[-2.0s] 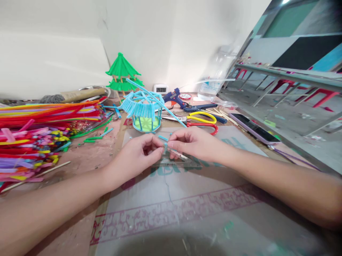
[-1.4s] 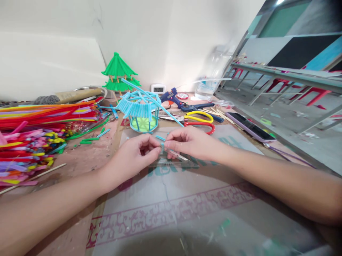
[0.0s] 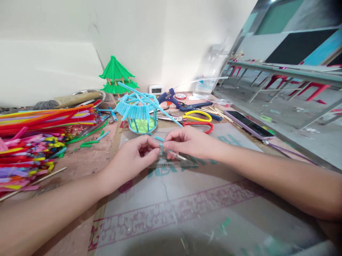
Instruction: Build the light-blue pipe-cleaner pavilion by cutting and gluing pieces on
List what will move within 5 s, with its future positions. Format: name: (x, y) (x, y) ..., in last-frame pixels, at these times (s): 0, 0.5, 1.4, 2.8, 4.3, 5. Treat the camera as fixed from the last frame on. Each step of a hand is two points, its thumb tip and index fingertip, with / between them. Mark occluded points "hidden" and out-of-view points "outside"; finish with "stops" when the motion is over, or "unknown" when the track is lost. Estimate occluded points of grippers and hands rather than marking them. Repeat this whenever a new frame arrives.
long light-blue pipe cleaner: (151, 102) (151, 102) (151, 102) (151, 102) (159, 104) (201, 48)
short light-blue pipe cleaner piece: (161, 145) (162, 148) (161, 148) (161, 148) (158, 133) (161, 135)
left hand: (160, 150)/(160, 153) (160, 150)/(159, 153) (160, 150)/(158, 153) (158, 150)/(158, 152) (160, 136)/(162, 140) (163, 140)/(164, 148)
right hand: (161, 149)/(165, 152) (163, 143)/(167, 147) (165, 136)/(168, 139) (162, 146)/(164, 149) (179, 120)/(183, 127) (166, 133)/(162, 134)

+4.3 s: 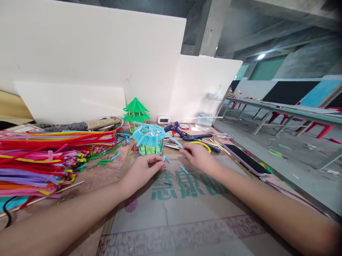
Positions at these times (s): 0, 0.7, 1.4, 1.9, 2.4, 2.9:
long light-blue pipe cleaner: (166, 135) (195, 110) (189, 121) (186, 126) (173, 123) (178, 126)
left hand: (165, 162)/(166, 165) (167, 165)/(167, 173) (168, 167)/(165, 176) (169, 170)/(167, 175) (168, 170)/(168, 177) (168, 170)/(166, 178)
right hand: (181, 149)/(184, 156) (170, 160)/(167, 160) (166, 163)/(171, 166) (166, 164)/(171, 166) (167, 165)/(167, 166) (171, 163)/(171, 164)

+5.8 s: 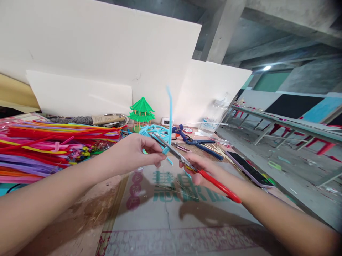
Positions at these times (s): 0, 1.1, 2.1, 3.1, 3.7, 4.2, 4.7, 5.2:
red and yellow handled scissors: hidden (189, 169) (201, 167) stops
long light-blue pipe cleaner: (170, 121) hidden hidden (185, 142) (182, 134) (184, 137) (182, 137) (175, 135)
short light-blue pipe cleaner piece: (165, 151) (164, 163) (163, 163) (166, 163) (165, 166) stops
left hand: (164, 156)/(160, 163) (163, 164)/(161, 170) (163, 166)/(162, 169) (166, 167)/(164, 175) (166, 171)/(166, 176) (167, 170)/(167, 176) (166, 170)/(166, 178) (167, 173)/(166, 180)

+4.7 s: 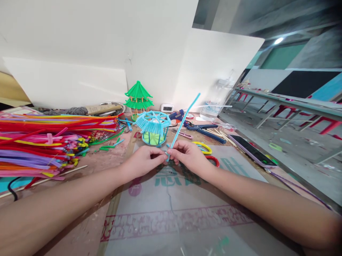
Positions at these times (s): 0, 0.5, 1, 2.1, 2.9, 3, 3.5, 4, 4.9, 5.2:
red and yellow handled scissors: (203, 151) (203, 151) (203, 151) (190, 155) (194, 157) (193, 156) (195, 165) stops
long light-blue pipe cleaner: (183, 121) (174, 119) (188, 119) (182, 126) (174, 121) (174, 120) (174, 121) (174, 118) (179, 117) (173, 115)
right hand: (165, 152)/(171, 154) (167, 148)/(169, 156) (166, 150)/(172, 156) (188, 153)/(184, 151) (203, 160)/(186, 151) (200, 159)/(187, 152) (165, 146)/(170, 149) stops

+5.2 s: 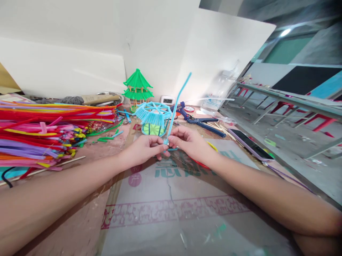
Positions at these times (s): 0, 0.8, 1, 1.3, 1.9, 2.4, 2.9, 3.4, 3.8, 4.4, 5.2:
red and yellow handled scissors: (203, 154) (192, 150) (193, 147) (211, 142) (202, 151) (203, 151) (202, 151) (203, 152) (206, 147) (194, 152) (194, 152)
long light-blue pipe cleaner: (175, 106) (177, 111) (178, 113) (176, 111) (172, 103) (173, 106) (174, 107) (178, 109) (180, 132) stops
left hand: (169, 148)/(166, 151) (171, 147)/(165, 152) (171, 148)/(164, 153) (170, 148)/(164, 152) (170, 147)/(166, 152) (169, 147)/(166, 151) (169, 146)/(166, 151) (170, 147)/(166, 151) (170, 147)/(167, 153) (168, 142)/(161, 143) (168, 139)/(161, 140)
right hand: (166, 139)/(170, 140) (205, 155)/(188, 146) (202, 151)/(184, 140) (205, 150)/(199, 137) (198, 160)/(189, 149) (201, 163)/(195, 155) (199, 162)/(197, 157) (197, 162)/(197, 157) (200, 157)/(195, 151) (210, 164)/(203, 160) (189, 138)/(185, 139)

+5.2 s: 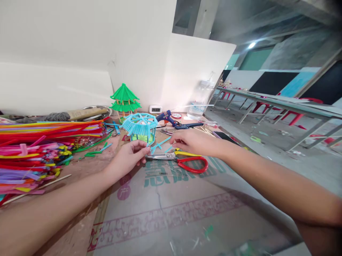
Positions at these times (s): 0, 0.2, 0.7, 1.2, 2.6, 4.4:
long light-blue pipe cleaner: (163, 142) (161, 142) (165, 124) (153, 127) (160, 124) (156, 127)
short light-blue pipe cleaner piece: (149, 146) (148, 145) (150, 144) (152, 148) (153, 151) (153, 153)
left hand: (154, 148)/(149, 149) (152, 144)/(148, 147) (153, 147)/(151, 154) (154, 150)/(154, 154) (155, 153)/(155, 157) (155, 156)/(154, 160)
right hand: (174, 144)/(171, 146) (165, 142)/(161, 142) (165, 135)/(163, 134) (154, 145)/(157, 131) (151, 146)/(157, 148) unknown

